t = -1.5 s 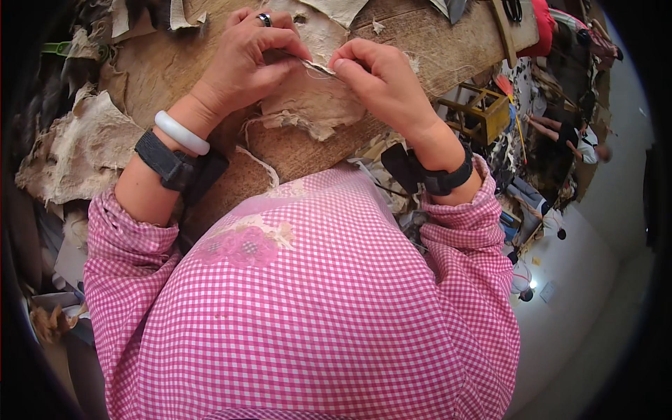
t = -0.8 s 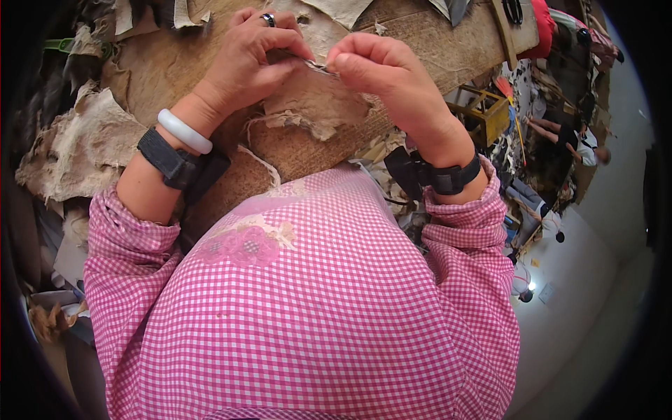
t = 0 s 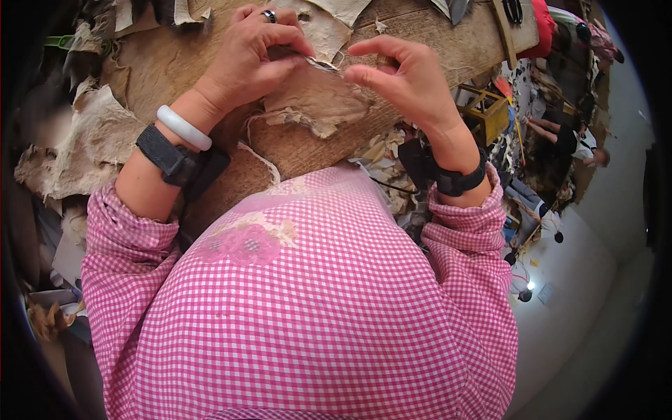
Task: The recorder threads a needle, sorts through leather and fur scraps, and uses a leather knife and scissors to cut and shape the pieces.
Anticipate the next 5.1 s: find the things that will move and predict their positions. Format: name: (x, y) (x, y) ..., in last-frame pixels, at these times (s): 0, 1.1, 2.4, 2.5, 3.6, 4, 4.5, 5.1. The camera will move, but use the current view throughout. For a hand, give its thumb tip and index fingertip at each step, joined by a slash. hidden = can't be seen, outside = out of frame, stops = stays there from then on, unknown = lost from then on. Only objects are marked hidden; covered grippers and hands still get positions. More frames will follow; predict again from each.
right hand: (348, 76)/(353, 62) (424, 8)/(429, 6) (389, 49)/(385, 44) (356, 51)/(351, 46) (336, 42)/(331, 41) (317, 78)/(331, 46) (318, 72)/(328, 49) (316, 73)/(326, 51)

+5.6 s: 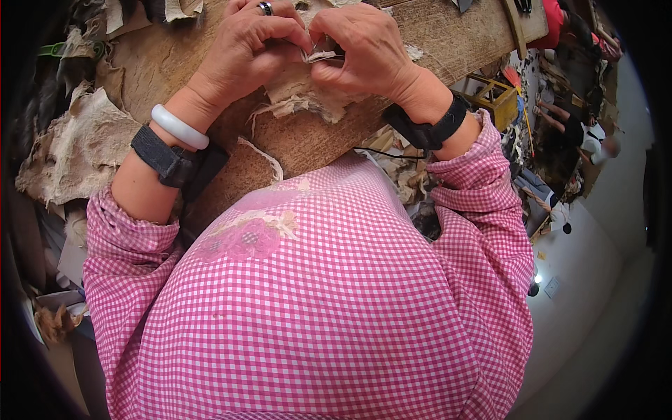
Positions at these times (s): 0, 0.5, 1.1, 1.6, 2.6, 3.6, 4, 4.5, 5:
stitched strip of beige hide pieces: (320, 55) (319, 50) (299, 68) (324, 39) (324, 41) (322, 46) (321, 47) stops
sewing needle with white thread: (311, 51) (305, 59) hidden hidden hidden (320, 44) (321, 42) (316, 47) (307, 60)
left hand: (290, 56)/(299, 51) (291, 56)/(300, 50) (292, 48)/(299, 32) (295, 49)/(303, 45) stops
right hand: (318, 62)/(324, 40) (318, 60)/(312, 16) (299, 60)/(294, 52) unknown

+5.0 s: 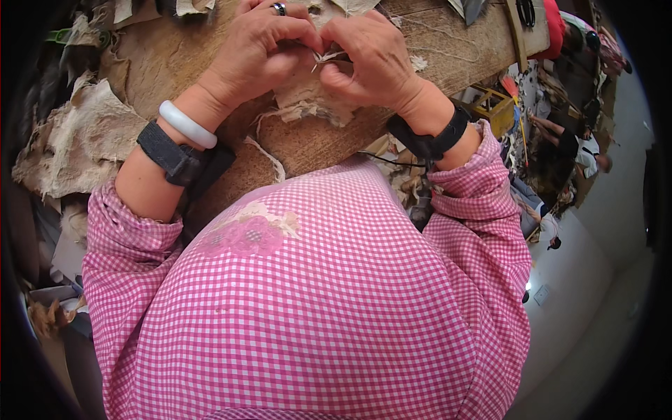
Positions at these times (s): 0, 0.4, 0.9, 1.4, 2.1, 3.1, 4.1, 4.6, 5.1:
stitched strip of beige hide pieces: (327, 56) (316, 64) (299, 72) (335, 41) (330, 45) (331, 51) (298, 77) (299, 71) (335, 42)
sewing needle with white thread: (316, 65) (307, 64) hidden hidden (338, 54) (324, 55) hidden hidden hidden
left hand: (306, 58)/(313, 53) (306, 51)/(308, 44) (300, 48)/(309, 36) (308, 50)/(312, 47) (303, 57)/(312, 52) (301, 59)/(313, 54) (304, 51)/(311, 43) (309, 51)/(313, 45) (305, 54)/(313, 49)
right hand: (329, 67)/(330, 45) (323, 64)/(316, 41) (316, 64)/(309, 57) unknown

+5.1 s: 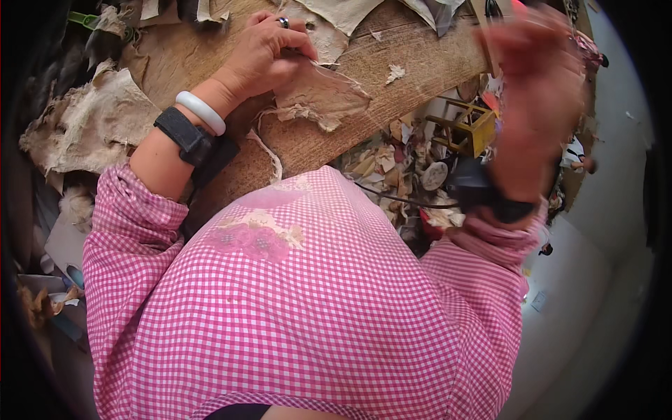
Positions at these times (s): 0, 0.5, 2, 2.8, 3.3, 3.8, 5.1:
stitched strip of beige hide pieces: (326, 55) (326, 55) (324, 60) (326, 57) (330, 57) (332, 58) (282, 44)
left hand: (300, 65)/(307, 61) (302, 63)/(307, 57) (299, 67)/(306, 60) (305, 69)/(308, 62) (312, 65)/(317, 58) (315, 68)/(315, 65) (271, 93)/(241, 61)
right hand: (543, 47)/(529, 50) (597, 153)/(599, 148) (341, 83)/(336, 86) (609, 237)/(608, 233) (369, 113)/(380, 95) (341, 81)/(350, 80) (302, 62)/(302, 43)

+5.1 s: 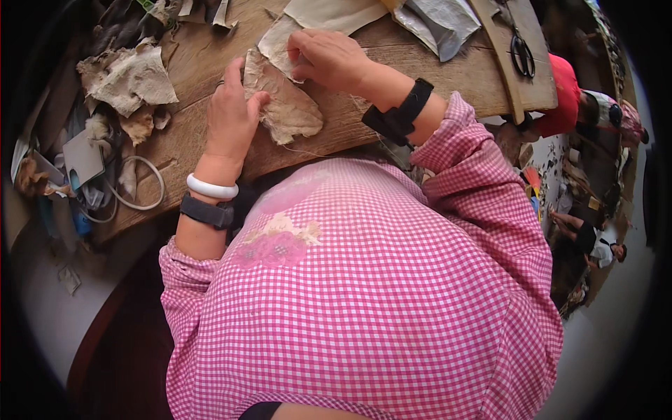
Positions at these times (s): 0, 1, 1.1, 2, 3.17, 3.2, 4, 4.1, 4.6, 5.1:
sewing needle with white thread: hidden (381, 175) (372, 205) hidden (319, 252) stops
leather knife with curved blade: (441, 37) (441, 37) (441, 37) (441, 37) (427, 30) (426, 30) (428, 3) (422, 3) (420, 5) (407, 10)
left hand: (262, 94)/(242, 61) (296, 290)/(319, 268) (299, 301)/(305, 288) (415, 226)/(376, 225) (270, 109)/(254, 104) (274, 107)/(256, 101) (272, 94)/(260, 99) (282, 97)/(274, 95) (274, 95)/(262, 96) (272, 100)/(264, 103)
right hand: (295, 72)/(297, 55) (378, 170)/(374, 171) (373, 195)/(373, 195) (445, 234)/(448, 231) (413, 23)/(423, 16) (414, 23)/(424, 16) outside outside outside outside

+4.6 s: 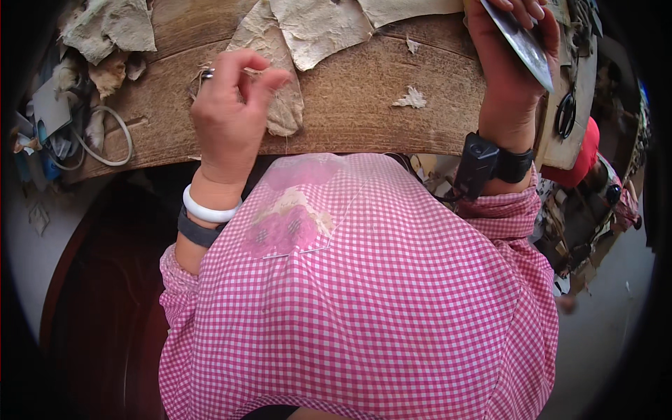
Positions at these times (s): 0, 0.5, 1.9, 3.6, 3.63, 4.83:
stitched strip of beige hide pieces: (317, 29) (316, 29) (295, 3) stops
leather knife with curved blade: (519, 40) (506, 39) (460, 49) (311, 43) (320, 42) hidden
left hand: (281, 68)/(264, 63) (276, 71)/(265, 72) (282, 104)/(270, 106) (271, 101)/(273, 106) (274, 114)/(275, 121) (307, 86)/(288, 26)
right hand: (552, 11)/(546, 7) (538, 1)/outside (491, 9)/(484, 3) (286, 41)/(286, 49) (300, 40)/(298, 50) (524, 70)/(541, 55)

